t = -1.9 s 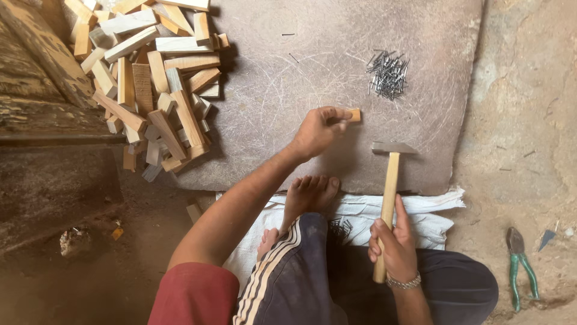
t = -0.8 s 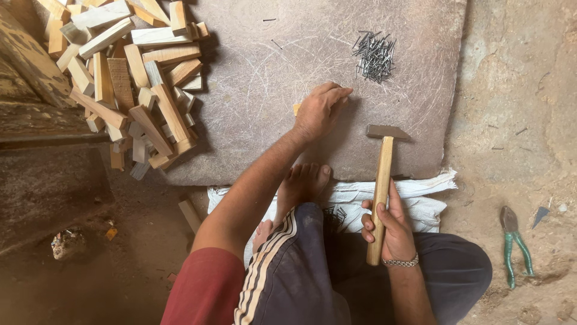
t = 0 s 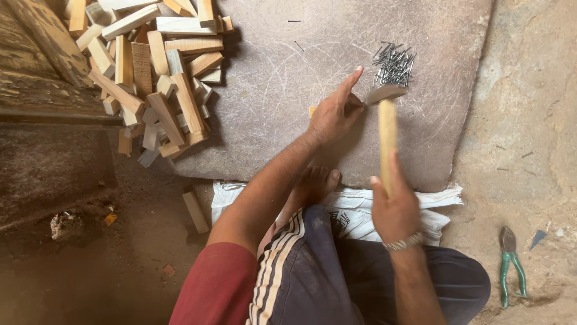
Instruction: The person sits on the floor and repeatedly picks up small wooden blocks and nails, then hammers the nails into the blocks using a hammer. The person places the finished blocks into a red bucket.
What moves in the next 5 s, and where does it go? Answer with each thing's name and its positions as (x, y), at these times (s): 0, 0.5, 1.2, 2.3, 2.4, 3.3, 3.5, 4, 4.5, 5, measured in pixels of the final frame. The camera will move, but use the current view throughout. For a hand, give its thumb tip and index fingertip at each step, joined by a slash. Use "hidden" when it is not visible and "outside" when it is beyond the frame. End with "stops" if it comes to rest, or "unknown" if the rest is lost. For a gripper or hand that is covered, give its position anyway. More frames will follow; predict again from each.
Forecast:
hammer with wooden handle: (389, 149) (376, 158) (400, 194) (395, 191) (386, 191) (387, 198) (387, 199) (389, 191) (389, 153) (386, 157)
left hand: (358, 111)/(356, 68) (349, 107)/(356, 69) (322, 115)/(302, 105) (373, 91)/(366, 93) (362, 98)/(358, 94) (358, 108)/(362, 102) (358, 108)/(362, 104) (358, 110)/(367, 99) (355, 115)/(351, 76) (343, 116)/(349, 79)
right hand: (375, 181)/(397, 155) (365, 185)/(383, 160) (382, 212)/(408, 191) (378, 213)/(403, 192) (370, 209)/(395, 186) (374, 218)/(396, 195) (374, 218)/(395, 195) (376, 207)/(399, 183) (378, 189)/(397, 163) (372, 182)/(393, 159)

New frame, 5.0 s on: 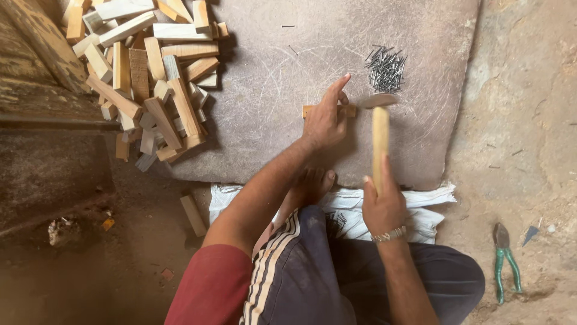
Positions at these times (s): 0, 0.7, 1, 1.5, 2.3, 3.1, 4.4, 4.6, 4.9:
hammer with wooden handle: (380, 156) (385, 191) (393, 189) (389, 192) (390, 200) (395, 204) (381, 189) (390, 200) (389, 200)
orange-brown wooden block: (329, 111) (402, 92) hidden hidden hidden hidden hidden hidden hidden
light tan wooden block: (186, 107) (186, 107) (186, 107) (186, 107) (307, 115) (324, 118) (324, 118) (323, 114) (324, 114)
left hand: (337, 117)/(343, 80) (411, 99)/(395, 100) outside (230, 140)/(225, 138) (297, 133)/(299, 123) (375, 91)/(369, 87) (337, 127)/(338, 125) (347, 113)/(351, 107) (347, 110)/(350, 103)
right hand: (367, 181)/(388, 158) (376, 205)/(391, 186) (384, 204)/(398, 185) (379, 206)/(393, 179) (383, 213)/(397, 187) (386, 217)/(402, 193) (370, 208)/(387, 181) (399, 219)/(389, 199) (398, 227)/(377, 206)

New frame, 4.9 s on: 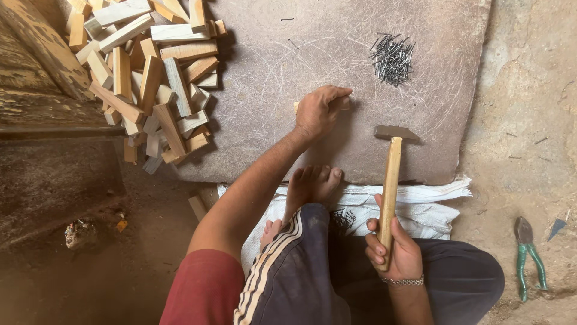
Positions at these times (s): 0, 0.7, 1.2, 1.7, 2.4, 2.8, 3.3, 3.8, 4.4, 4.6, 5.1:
hammer with wooden handle: (389, 190) (379, 179) (371, 148) (373, 151) (400, 184) (400, 185) (395, 185) (378, 174) (392, 195) (393, 193) (385, 190)
light tan wooden block: (322, 106) (318, 107) (317, 107) (319, 107) (335, 112) (332, 113) (332, 113) (332, 113) (325, 110) stops
left hand: (345, 100)/(348, 94) (344, 102)/(346, 91) (342, 107)/(335, 68) (332, 111)/(333, 70) (325, 122)/(307, 105) (370, 73)/(363, 72) (356, 84)/(354, 82) (338, 113)/(341, 110) (344, 105)/(351, 99) (346, 103)/(352, 99) (350, 107)/(355, 99)
right hand: (398, 218)/(377, 197) (372, 208)/(384, 185) (366, 186)/(388, 163) (361, 182)/(371, 177) (383, 206)/(383, 212) (382, 206)/(383, 212) (380, 207)/(388, 201) (367, 197)/(376, 188) (388, 216)/(376, 202) (388, 215)/(377, 202) (372, 211)/(372, 206)

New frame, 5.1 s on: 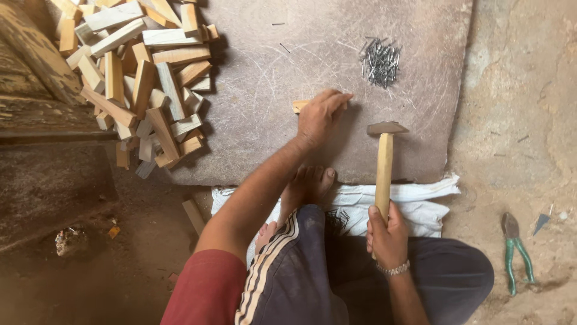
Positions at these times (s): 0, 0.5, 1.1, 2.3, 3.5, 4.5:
hammer with wooden handle: (382, 184) (366, 147) (377, 155) (381, 177) (392, 178) (394, 181)
grey-brown wooden block: (170, 91) (170, 91) (170, 91) hidden (314, 117) (322, 112)
left hand: (346, 103)/(351, 95) (342, 107)/(336, 75) (336, 105)/(333, 74) (339, 132)/(333, 125) (303, 116)/(300, 114) (365, 74)/(361, 75)
right hand: (371, 206)/(370, 201) (362, 178)/(374, 163) (364, 189)/(373, 177) (379, 198)/(361, 211) (393, 197)/(375, 186) (395, 201)/(378, 189)

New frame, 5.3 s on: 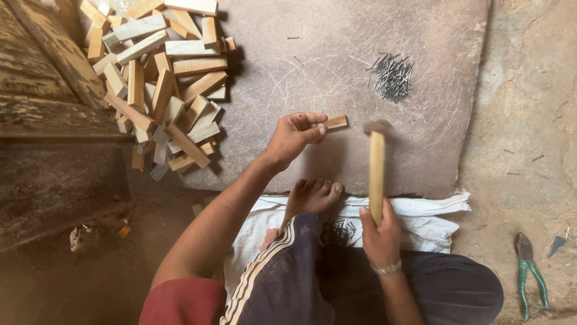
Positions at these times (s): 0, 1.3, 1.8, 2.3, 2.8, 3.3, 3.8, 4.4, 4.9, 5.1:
hammer with wooden handle: (376, 183) (380, 194) (356, 162) (358, 165) (390, 196) (390, 197) (385, 196) (371, 188) (379, 203) (380, 202)
grey-brown wooden block: (323, 125) (316, 124) (314, 126) (316, 124) (310, 108) (332, 114) (332, 122) (332, 122) (323, 120) (324, 119)
left hand: (323, 130)/(326, 121) (338, 118)/(340, 112) (337, 122)/(322, 87) (325, 124)/(321, 86) (321, 108)/(309, 104) (333, 121)/(329, 110) (359, 86)/(357, 87) (345, 112)/(347, 110) (348, 119)/(351, 118) (346, 113)/(350, 109)
right hand: (362, 207)/(372, 196) (371, 218)/(387, 194) (353, 194)/(368, 169) (355, 198)/(370, 174) (379, 223)/(399, 202) (375, 223)/(396, 202) (373, 224)/(393, 202) (361, 214)/(380, 191) (367, 229)/(387, 207) (367, 228)/(387, 206)

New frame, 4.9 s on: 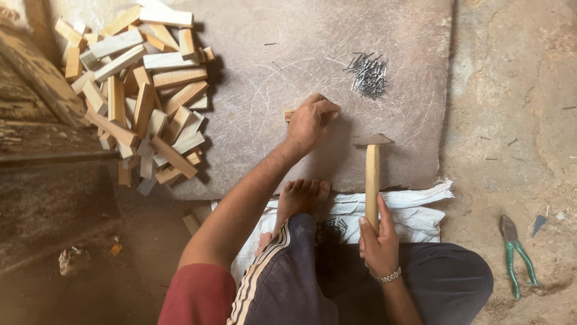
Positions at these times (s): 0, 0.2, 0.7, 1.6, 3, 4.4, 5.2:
hammer with wooden handle: (371, 192) (372, 191) (372, 191) (355, 153) (376, 189) (390, 191) (397, 192)
grey-brown wooden block: (309, 116) (310, 114) (310, 114) (308, 116) outside hidden hidden
pale cream wooden block: (181, 147) (181, 147) (181, 147) (181, 147) hidden (303, 129) (320, 129)
left hand: (334, 112)/(337, 111) (331, 107)/(335, 102) (331, 107)/(335, 104) (334, 114)/(323, 81) outside (297, 117)/(305, 108) (353, 91)/(348, 90)
right hand: (361, 219)/(379, 195) (361, 219)/(379, 195) (362, 218)/(381, 193) (351, 184)/(366, 158) (372, 210)/(382, 189) (383, 212)/(393, 188) (391, 214)/(402, 191)

